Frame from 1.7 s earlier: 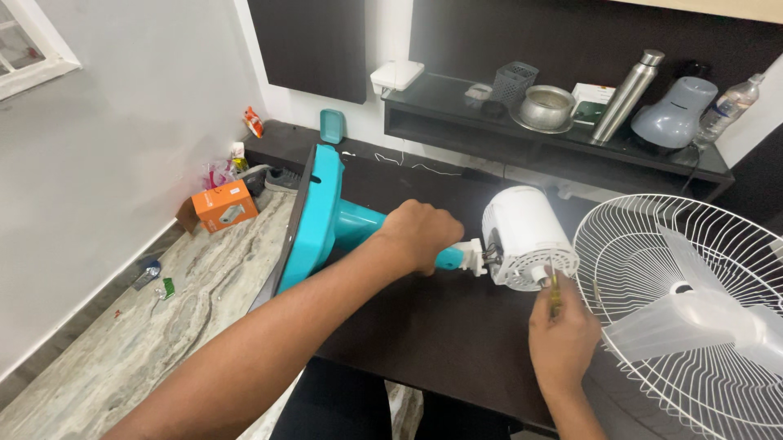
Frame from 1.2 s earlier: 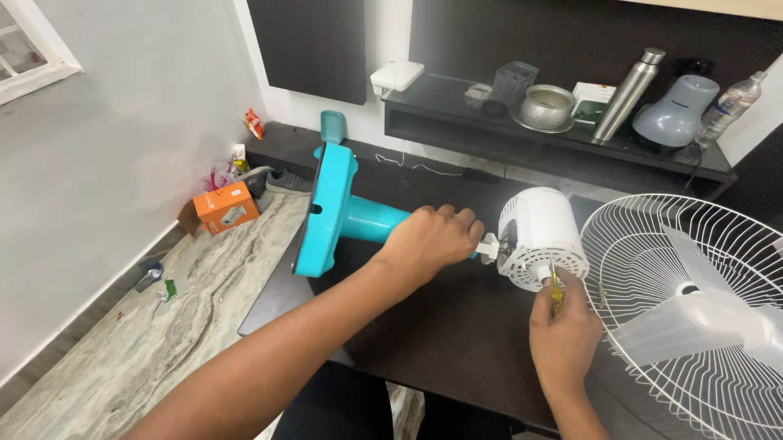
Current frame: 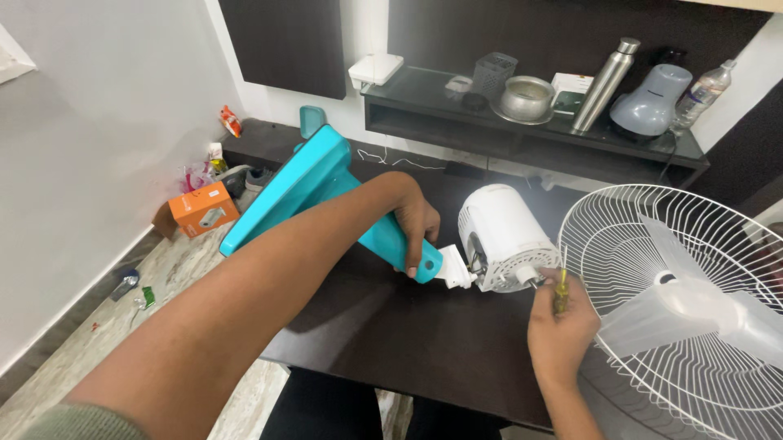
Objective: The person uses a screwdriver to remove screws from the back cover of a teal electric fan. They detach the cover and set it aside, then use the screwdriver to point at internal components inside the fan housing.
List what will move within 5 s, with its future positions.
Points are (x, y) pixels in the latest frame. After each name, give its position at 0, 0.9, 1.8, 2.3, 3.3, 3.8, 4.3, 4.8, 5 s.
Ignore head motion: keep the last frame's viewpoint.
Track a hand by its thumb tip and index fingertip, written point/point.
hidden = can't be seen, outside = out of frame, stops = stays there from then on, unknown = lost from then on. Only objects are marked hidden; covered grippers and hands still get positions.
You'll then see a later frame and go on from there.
teal fan base: (321, 191) (319, 186) (319, 186) (317, 193) (316, 203) (314, 204) (311, 203) (309, 206) (310, 214)
yellow-handled screwdriver: (562, 286) (561, 286) (578, 294) (412, 325) (457, 324) (611, 276) (590, 281) (598, 270) (538, 296)
left hand: (402, 275)/(410, 262) (398, 277)/(424, 255) (393, 277)/(421, 256) (389, 277)/(415, 255) (390, 280)/(417, 254) (390, 282)/(419, 252) (389, 280)/(416, 252) (389, 285)/(414, 254) (394, 286)/(416, 253)
right hand: (548, 284)/(542, 271) (543, 278)/(542, 271) (569, 274)/(562, 285) (419, 330)/(411, 303) (458, 329)/(452, 316) (604, 287)/(611, 278) (583, 295)/(584, 285) (590, 274)/(590, 261) (519, 289)/(532, 260)

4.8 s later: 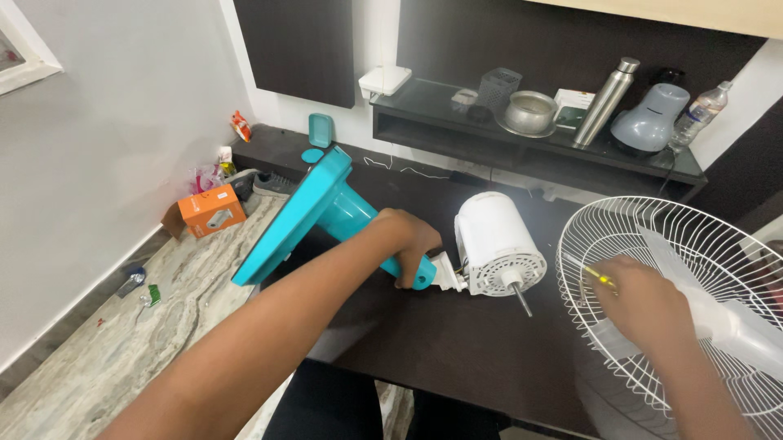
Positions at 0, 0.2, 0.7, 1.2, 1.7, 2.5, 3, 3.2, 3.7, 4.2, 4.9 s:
teal fan base: (321, 208) (321, 215) (327, 207) (352, 176) (352, 172) (333, 169) (396, 159) (411, 164) (428, 188) (403, 178) (409, 182)
white fan motor: (498, 243) (498, 243) (503, 238) (521, 245) stops
yellow-handled screwdriver: (598, 276) (540, 300) (505, 309) (510, 316) (514, 321) (516, 319) (523, 318) (526, 320) (461, 303) (456, 291) (453, 290)
white knob bolt: hidden hidden hidden hidden hidden (431, 218) (457, 251) (451, 272) (446, 304) (437, 280) (425, 284)
left hand: (395, 285)/(420, 257) (400, 287)/(422, 255) (400, 273)/(423, 250) (430, 240)/(444, 227) (416, 230)/(431, 216) (404, 227)/(421, 207) (435, 243)/(444, 234) (430, 263)/(435, 257) (426, 283)/(439, 275) (401, 279)/(428, 255) (404, 276)/(412, 239)
right hand: (590, 280)/(591, 268) (522, 292)/(535, 265) (510, 307)/(503, 273) (500, 304)/(503, 287) (501, 302)/(511, 304) (502, 304)/(521, 319) (508, 305)/(525, 313) (511, 302)/(525, 294) (455, 297)/(468, 295) (431, 290)/(435, 294) (426, 293)/(430, 285)

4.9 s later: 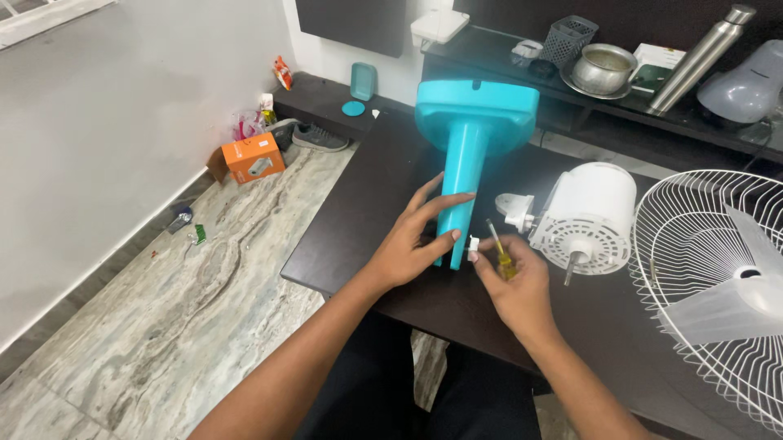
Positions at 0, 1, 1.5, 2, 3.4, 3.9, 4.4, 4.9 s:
yellow-handled screwdriver: (503, 255) (518, 265) (503, 267) (497, 257) (492, 260) (502, 261) (493, 260) (483, 270)
white knob bolt: (473, 247) (468, 252) (468, 250) (466, 253) (464, 255) (461, 255) stops
left hand: (456, 236)/(468, 197) (454, 236)/(468, 197) (454, 236)/(468, 197) (452, 235)/(466, 196) (452, 237)/(468, 200) (449, 240)/(470, 212) stops
right hand: (474, 256)/(478, 248) (487, 266)/(486, 249) (492, 275)/(471, 263) (487, 262)/(476, 256) (482, 267)/(473, 253) (476, 262)/(467, 244) (465, 267)/(470, 256) (463, 268)/(463, 252)

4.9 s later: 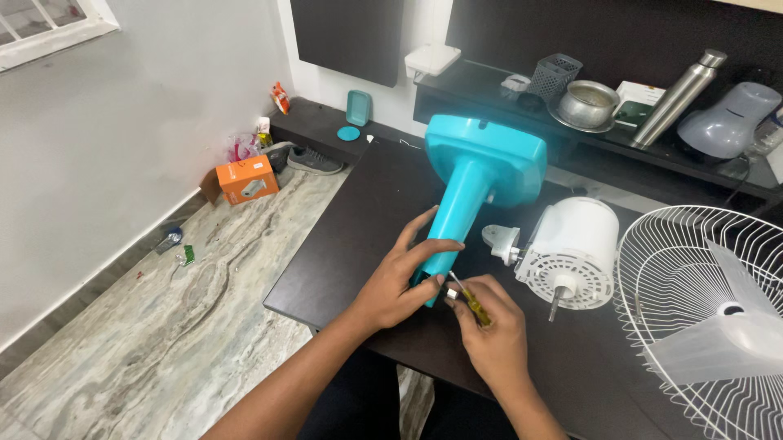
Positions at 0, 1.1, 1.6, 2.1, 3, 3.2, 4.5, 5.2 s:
teal fan base: (477, 171) (491, 179) (493, 181) (488, 179) (478, 176) (477, 173) (483, 182) (483, 186)
yellow-handled screwdriver: (473, 304) (482, 295) (490, 307) (481, 298) (472, 314) (475, 310) (495, 302) (678, 315)
white knob bolt: (451, 295) (450, 296) (451, 299) (450, 298) (448, 293) (444, 298) (478, 290) (580, 312)
right hand: (454, 302)/(454, 285) (466, 289)/(459, 283) (469, 302)/(457, 305) (463, 291)/(455, 287) (451, 309)/(449, 308) (458, 306)/(452, 293) (470, 298)/(483, 272) (674, 323)/(681, 314)

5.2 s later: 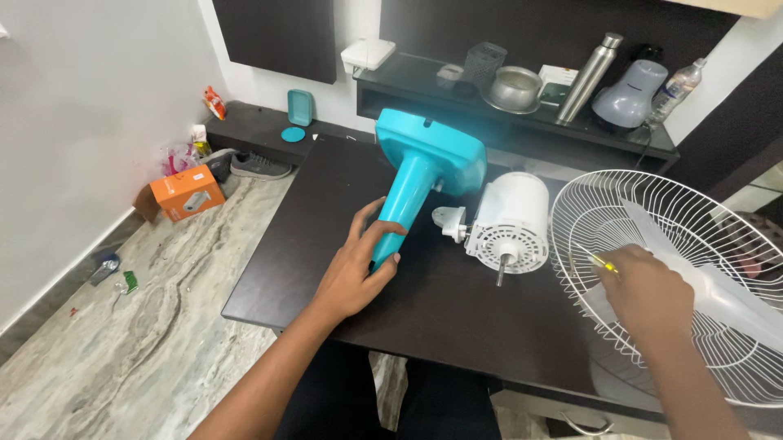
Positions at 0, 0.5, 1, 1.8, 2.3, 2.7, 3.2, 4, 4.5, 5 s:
teal fan base: (422, 166) (418, 171) (372, 169) (379, 207) (385, 202) (381, 181) (386, 176) stops
yellow-handled screwdriver: (599, 262) (601, 252) (534, 248) (535, 235) (422, 275) (417, 257) (419, 278) stops
white knob bolt: (519, 270) (580, 275) hidden hidden (582, 275) stops
left hand: (394, 260)/(400, 233) (390, 259)/(381, 204) (334, 247)/(318, 184) (338, 183)/(339, 153) (325, 165)/(325, 157) (380, 217)/(368, 186) (390, 235)/(369, 191) (388, 228)/(365, 190) stops
right hand: (597, 268)/(602, 260) (581, 246)/(596, 241) (513, 254)/(530, 221) (532, 245)/(548, 217) (418, 285)/(409, 249) (411, 264)/(408, 236) (407, 278)/(403, 260) (409, 275)/(406, 259) (408, 276)/(404, 258) (406, 274)/(409, 266)

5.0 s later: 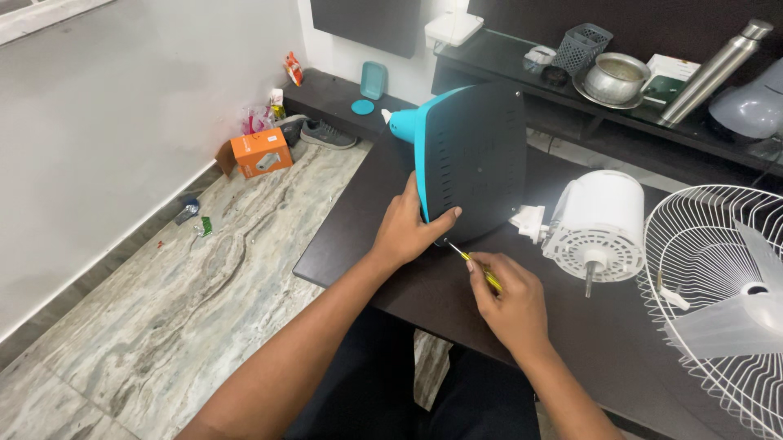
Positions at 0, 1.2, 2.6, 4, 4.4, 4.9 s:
yellow-handled screwdriver: (483, 271) (470, 267) (461, 263) (454, 262) (469, 274) (450, 260)
right hand: (470, 263)/(473, 255) (464, 268)/(468, 260) (462, 271)/(469, 263) (456, 278)/(460, 264) (460, 271)/(464, 267) (449, 269)/(453, 256)

